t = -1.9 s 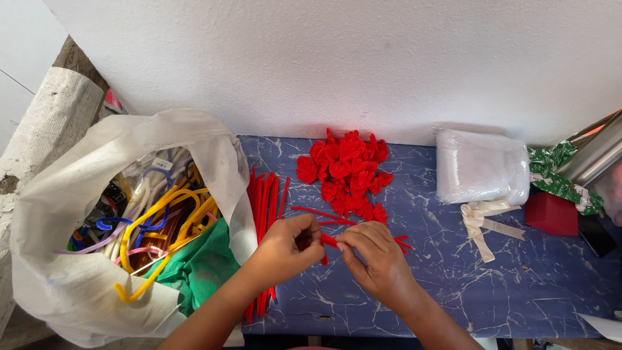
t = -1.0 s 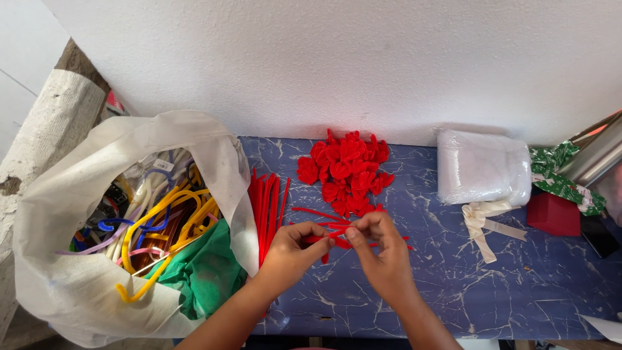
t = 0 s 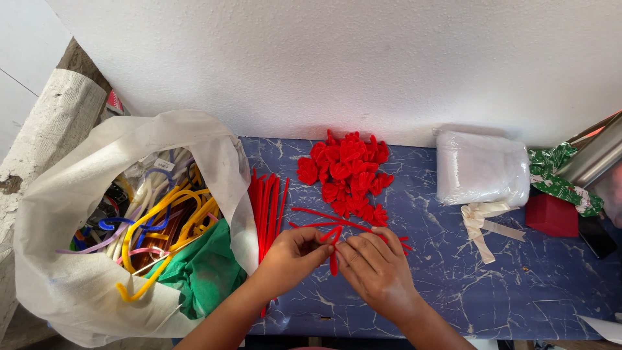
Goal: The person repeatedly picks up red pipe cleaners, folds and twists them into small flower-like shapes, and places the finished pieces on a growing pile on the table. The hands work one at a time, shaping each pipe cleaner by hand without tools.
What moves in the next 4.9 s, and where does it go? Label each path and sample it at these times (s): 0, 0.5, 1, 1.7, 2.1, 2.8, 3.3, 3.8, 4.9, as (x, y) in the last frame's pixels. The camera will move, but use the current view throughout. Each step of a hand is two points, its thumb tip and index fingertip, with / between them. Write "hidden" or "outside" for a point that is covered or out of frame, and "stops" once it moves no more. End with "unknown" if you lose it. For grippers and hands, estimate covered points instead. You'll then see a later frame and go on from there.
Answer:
red pipe cleaner: (332, 241) (329, 248) (336, 249) (329, 255) (325, 259) (328, 269) (329, 265) (322, 266) (320, 230)
left hand: (331, 248)/(326, 257) (329, 260)/(316, 263) (331, 256)/(326, 265) (323, 262)/(310, 261) (322, 263)/(320, 263) (329, 262)/(319, 270) (328, 267)/(318, 268) (323, 259)/(313, 268) (312, 232)/(313, 233)
right hand: (337, 250)/(339, 248) (335, 258)/(338, 254) (338, 260)/(336, 259) (335, 266)/(327, 258) (339, 260)/(332, 256) (340, 259)/(335, 255) (334, 272)/(334, 271) (330, 257)/(329, 272) (314, 258)/(312, 251)

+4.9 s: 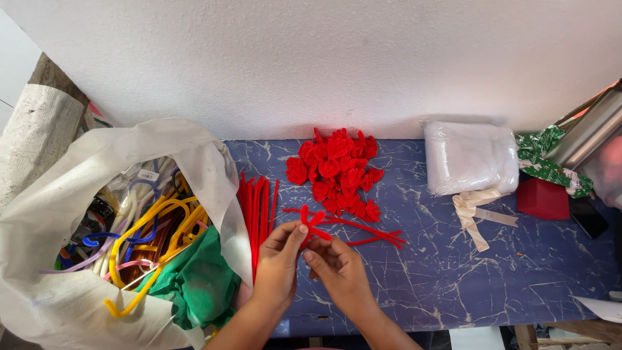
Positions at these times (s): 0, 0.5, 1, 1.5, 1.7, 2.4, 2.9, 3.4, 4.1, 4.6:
red pipe cleaner: (311, 226) (310, 236) (313, 242) (314, 243) (315, 244) (317, 249) (316, 242) (320, 254) (321, 251) (318, 240)
left hand: (303, 228)/(304, 229) (309, 242)/(303, 245) (314, 251)/(312, 252) (310, 251)/(311, 254) (309, 249)/(309, 244) (307, 253)/(307, 255) (312, 250)/(311, 248) (323, 268)/(319, 270) (322, 261)/(318, 267) (319, 250)/(321, 247)
right hand: (306, 254)/(304, 247) (324, 251)/(326, 250) (325, 243)/(323, 241) (318, 243)/(314, 240) (320, 241)/(315, 241) (310, 259)/(310, 270) (327, 249)/(323, 249) (320, 261)/(320, 260) (324, 257)/(321, 256) (326, 244)/(325, 249)

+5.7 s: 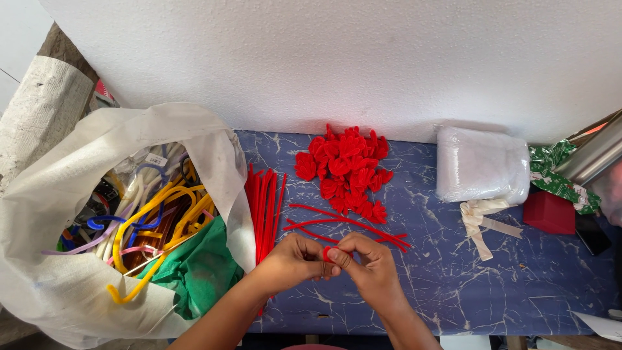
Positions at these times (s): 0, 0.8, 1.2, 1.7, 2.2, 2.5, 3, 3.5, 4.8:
red pipe cleaner: (328, 254) (342, 226) (381, 143) hidden hidden hidden hidden hidden hidden
red pipe cleaner: (347, 221) (347, 221) (347, 221) (347, 221) (345, 223) (341, 228) (349, 222) (349, 232) (363, 245)
left hand: (341, 269)/(332, 275) (332, 256)/(331, 243) (303, 260)/(306, 261) (291, 249)/(295, 245) (282, 234)/(286, 226) (276, 233)/(275, 232) (323, 256)/(323, 263) (326, 265)/(325, 270) (332, 287)/(326, 292)
right hand: (328, 253)/(333, 265) (353, 228)/(348, 236) (388, 149)/(382, 152) (383, 237)/(384, 228) (395, 239)/(393, 237) (403, 238)/(401, 237) (330, 258)/(329, 260) (328, 265)/(325, 270) (335, 276)/(337, 276)

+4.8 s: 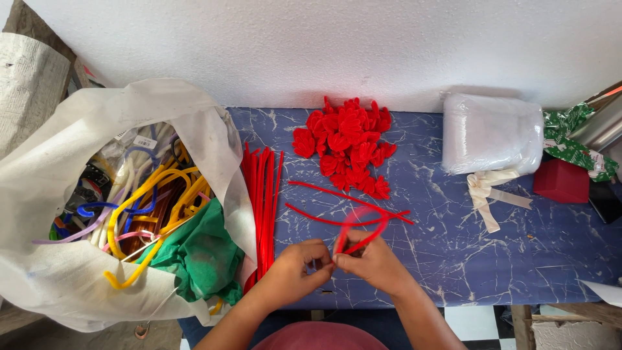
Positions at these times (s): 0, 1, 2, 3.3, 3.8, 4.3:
red pipe cleaner: (361, 228) (345, 253) (346, 256) (347, 275) (351, 275) (334, 263)
left hand: (332, 269)/(326, 274) (308, 239)/(309, 245) (336, 256)/(332, 256) (336, 270)/(336, 275) (338, 269)/(338, 273) (325, 252)/(330, 252)
right hand: (335, 258)/(336, 258) (373, 241)/(378, 246) (340, 251)/(342, 253) (347, 230)/(338, 228) (340, 233)/(333, 233) (347, 252)/(343, 247)

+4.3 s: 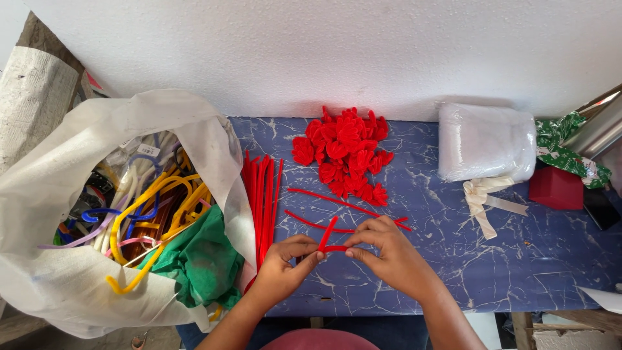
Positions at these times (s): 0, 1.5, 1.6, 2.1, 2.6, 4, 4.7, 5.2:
red pipe cleaner: (328, 241) (332, 266) (333, 267) (329, 261) (346, 278) (329, 244) (325, 241) (332, 262)
left hand: (324, 254)/(329, 255) (334, 289)/(322, 290) (334, 290)/(325, 292) (331, 280)/(320, 281) (344, 300)/(350, 304) (329, 255)/(329, 260) (327, 252)/(331, 252) (330, 271)/(331, 284)
right hand: (346, 254)/(342, 250) (338, 276)/(335, 272) (340, 278)/(337, 273) (335, 273)/(326, 259) (349, 283)/(339, 297) (334, 253)/(334, 250) (331, 249)/(334, 247) (336, 274)/(330, 261)

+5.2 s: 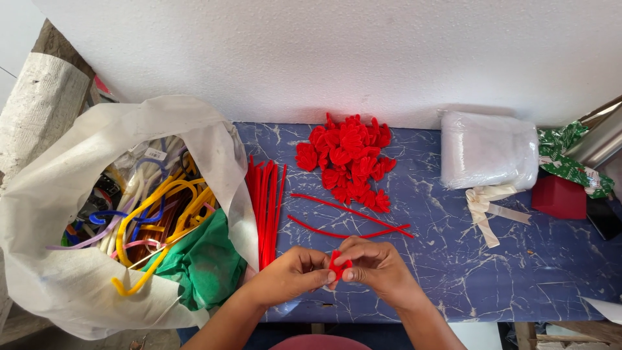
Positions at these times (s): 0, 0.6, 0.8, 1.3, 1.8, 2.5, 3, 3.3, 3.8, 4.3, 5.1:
red pipe cleaner: (338, 264) (333, 250) (334, 245) (330, 247) (323, 252) (322, 262) (317, 256) (326, 270) (320, 258) (324, 265) (322, 272)
left hand: (336, 273)/(336, 286) (327, 246)/(324, 266) (336, 253)/(326, 263) (329, 252)/(332, 254) (324, 255)/(319, 269) (325, 270)/(329, 265) (325, 268)/(306, 270) (323, 280)/(313, 274) (323, 272)/(306, 267) (328, 283)/(309, 276) (324, 285)/(315, 284)
right hand: (342, 276)/(336, 263) (341, 263)/(340, 252) (340, 261)/(336, 256) (337, 259)/(333, 255) (334, 267)/(331, 265) (336, 268)/(336, 265) (333, 274)/(331, 262) (331, 276)/(345, 281) (329, 271)/(332, 270) (332, 294)/(341, 283) (325, 273)/(322, 269)

